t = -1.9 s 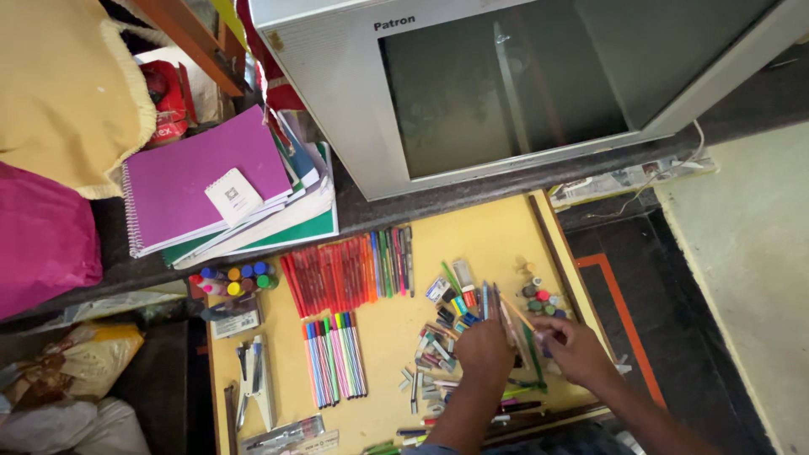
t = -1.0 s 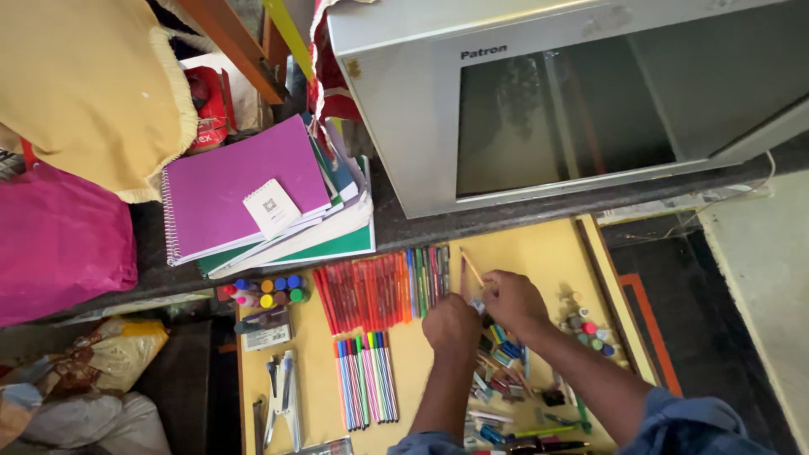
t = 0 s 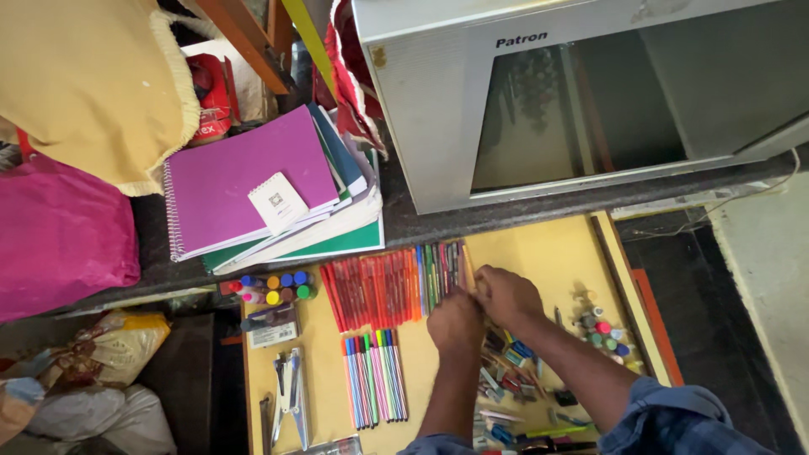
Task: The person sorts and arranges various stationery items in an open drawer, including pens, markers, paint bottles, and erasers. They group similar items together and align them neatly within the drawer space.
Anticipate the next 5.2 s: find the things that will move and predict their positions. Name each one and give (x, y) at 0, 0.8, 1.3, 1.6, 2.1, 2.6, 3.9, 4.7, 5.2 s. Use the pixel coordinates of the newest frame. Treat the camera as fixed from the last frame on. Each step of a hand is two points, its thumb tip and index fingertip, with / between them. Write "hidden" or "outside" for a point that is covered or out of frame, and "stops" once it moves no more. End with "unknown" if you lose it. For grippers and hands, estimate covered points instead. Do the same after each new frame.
light blue pen: (551, 332) (551, 332) (561, 338) (557, 344) (554, 333) (545, 340) (492, 268) (476, 261) (475, 264)
left hand: (471, 300)/(461, 303) (472, 353)/(468, 355) (516, 384)/(512, 381) (517, 394)/(514, 389) (512, 393)/(509, 388) (509, 389)/(508, 388) (488, 327)/(485, 300) (481, 330)/(479, 306) (477, 334)/(475, 309)
right hand: (478, 290)/(481, 277) (516, 356)/(519, 332) (558, 369)/(558, 361) (560, 361)/(566, 360) (548, 352)/(563, 360) (540, 358)/(562, 367) (488, 279)/(498, 276) (485, 276)/(485, 264) (480, 285)/(481, 260)

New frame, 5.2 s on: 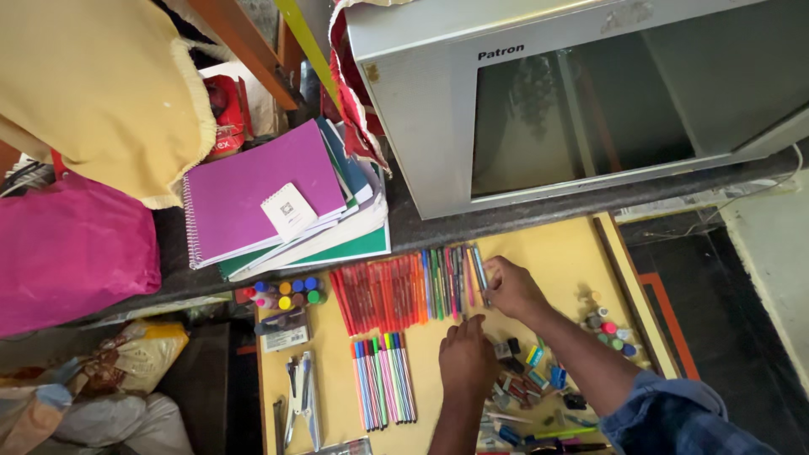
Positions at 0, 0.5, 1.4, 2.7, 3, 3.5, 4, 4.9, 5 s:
left hand: (484, 342)/(481, 317) (494, 362)/(495, 341) (525, 416)/(534, 401) (515, 415)/(524, 397) (514, 420)/(523, 404) (491, 425)/(499, 409) (467, 426)/(476, 409) (481, 452)/(484, 441) (478, 449)/(482, 438)
right hand: (486, 293)/(487, 268) (515, 313)/(509, 298) (571, 420)/(563, 398) (578, 399)/(592, 394) (579, 393)/(592, 398) (573, 405)/(587, 403) (568, 434)/(567, 416) (577, 435)/(578, 423) (578, 431)/(581, 418)

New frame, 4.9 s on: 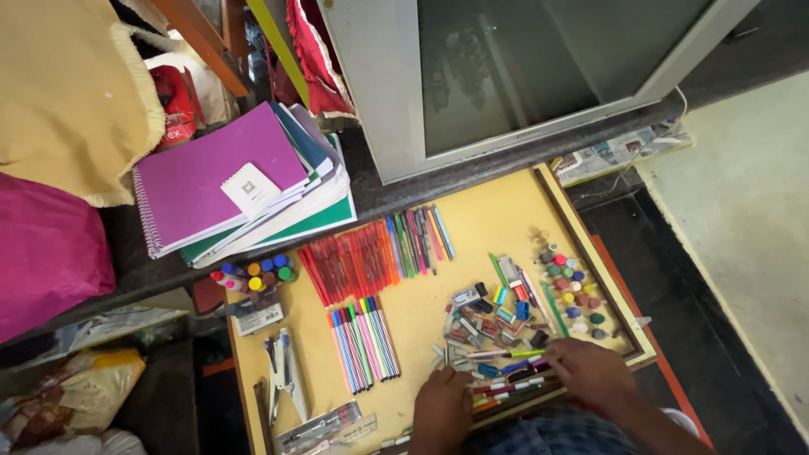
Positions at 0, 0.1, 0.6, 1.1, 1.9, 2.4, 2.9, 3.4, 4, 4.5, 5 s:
beige wooden pencil: (536, 297) (536, 297) (536, 297) (536, 297) (540, 301) (532, 341) (566, 363) (551, 371) (557, 388) (543, 415) hidden
translucent green pen: (554, 308) (554, 308) (554, 308) (554, 308) (554, 308) (554, 308) (554, 308) (558, 306) (571, 296) (553, 382) (557, 340)
left hand: (468, 394)/(469, 383) (465, 391)/(468, 381) (477, 385)/(483, 373) (485, 379)/(488, 369) (494, 362)/(498, 352) (518, 345)/(515, 346) (529, 361)/(528, 345) (515, 355)/(513, 346) (511, 355)/(511, 347) (486, 354)/(488, 344) (490, 361)/(491, 347)
right hand: (551, 363)/(551, 353) (552, 359)/(552, 348) (552, 329)/(562, 332) (551, 330)/(566, 330) (545, 326)/(555, 329) (540, 349)/(534, 343) (564, 331)/(572, 328) (556, 327)/(567, 326) (568, 320)/(577, 316) (570, 403)/(555, 382) (556, 352)/(552, 340)

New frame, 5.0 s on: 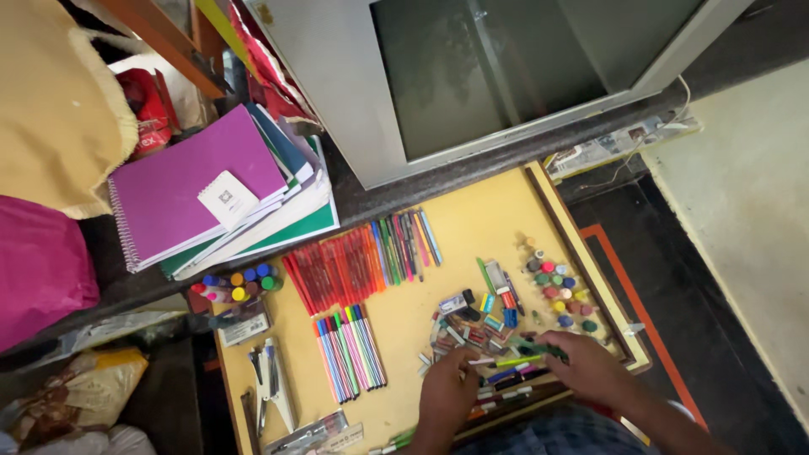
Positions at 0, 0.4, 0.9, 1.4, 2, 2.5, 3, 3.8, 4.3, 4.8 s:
translucent green pen: (541, 349) (515, 316) (464, 293) (451, 230) (434, 231) stops
left hand: (473, 370)/(475, 355) (490, 362)/(487, 351) (469, 333)/(472, 334) (455, 314)/(454, 305) (446, 319)/(446, 308) (449, 326)/(449, 313) (455, 346)/(459, 335) (437, 352)/(444, 344) (442, 365)/(442, 353) (442, 368)/(444, 355)
right hand: (541, 358)/(538, 345) (513, 327)/(511, 330) (471, 316)/(470, 314) (463, 253)/(467, 249) (448, 252)/(450, 244) (462, 262)/(464, 255) (471, 302)/(472, 296) (507, 332)/(507, 320) (530, 383)/(529, 367) (542, 389)/(531, 374)

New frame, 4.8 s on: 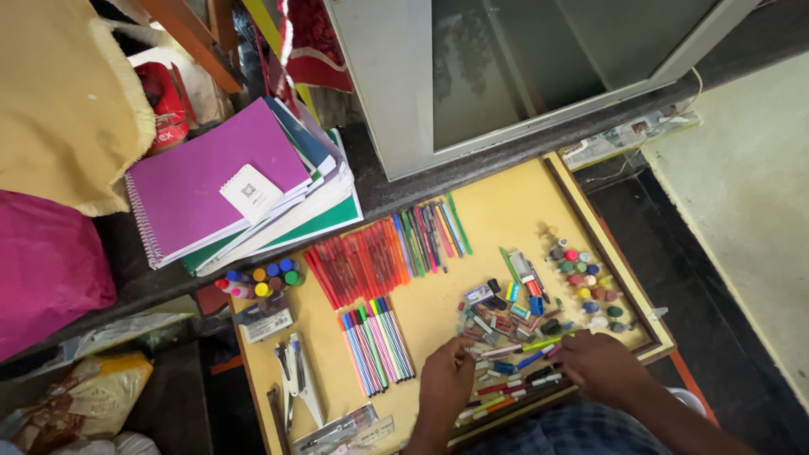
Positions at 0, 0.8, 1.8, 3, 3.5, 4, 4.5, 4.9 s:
black pen with gold band: (541, 372) (543, 366) (566, 329) (543, 377) (507, 433) (502, 395) (499, 251) (466, 228)
left hand: (471, 355)/(471, 343) (472, 359)/(471, 348) (514, 339)/(512, 329) (492, 380)/(491, 368) (467, 412)/(464, 393) (470, 396)/(458, 362) (490, 344)/(489, 321) (473, 306)/(463, 289)
right hand: (569, 374)/(557, 360) (567, 373)/(553, 356) (556, 320)/(546, 313) (562, 351)/(552, 338) (532, 425)/(531, 411) (533, 389)/(531, 378) (520, 274)/(521, 271) (485, 246)/(486, 244)

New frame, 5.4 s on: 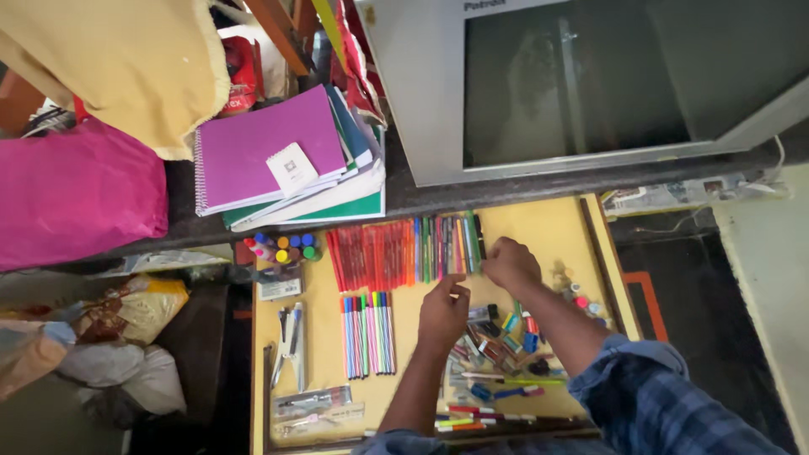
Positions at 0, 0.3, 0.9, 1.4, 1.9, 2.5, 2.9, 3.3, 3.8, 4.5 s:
pile of erasers and sharpeners: (499, 339) (499, 339) (499, 339) (499, 339) (517, 347) (506, 361) (480, 352) (421, 311) stops
left hand: (466, 293)/(462, 277) (467, 290)/(463, 273) (463, 302)/(460, 287) (464, 350)/(460, 309) (487, 354)/(497, 319) (459, 359)/(457, 324) (459, 359)/(453, 324) (386, 324)/(378, 298) (343, 329)/(337, 310) (345, 344)/(343, 326)
right hand: (484, 264)/(494, 255) (484, 256)/(486, 233) (513, 263)/(507, 253) (555, 364)/(549, 356) (526, 331)/(516, 298) (531, 352)/(519, 325) (498, 335)/(495, 310) (418, 294)/(414, 265) (312, 255)/(316, 222) (308, 243)/(316, 225)

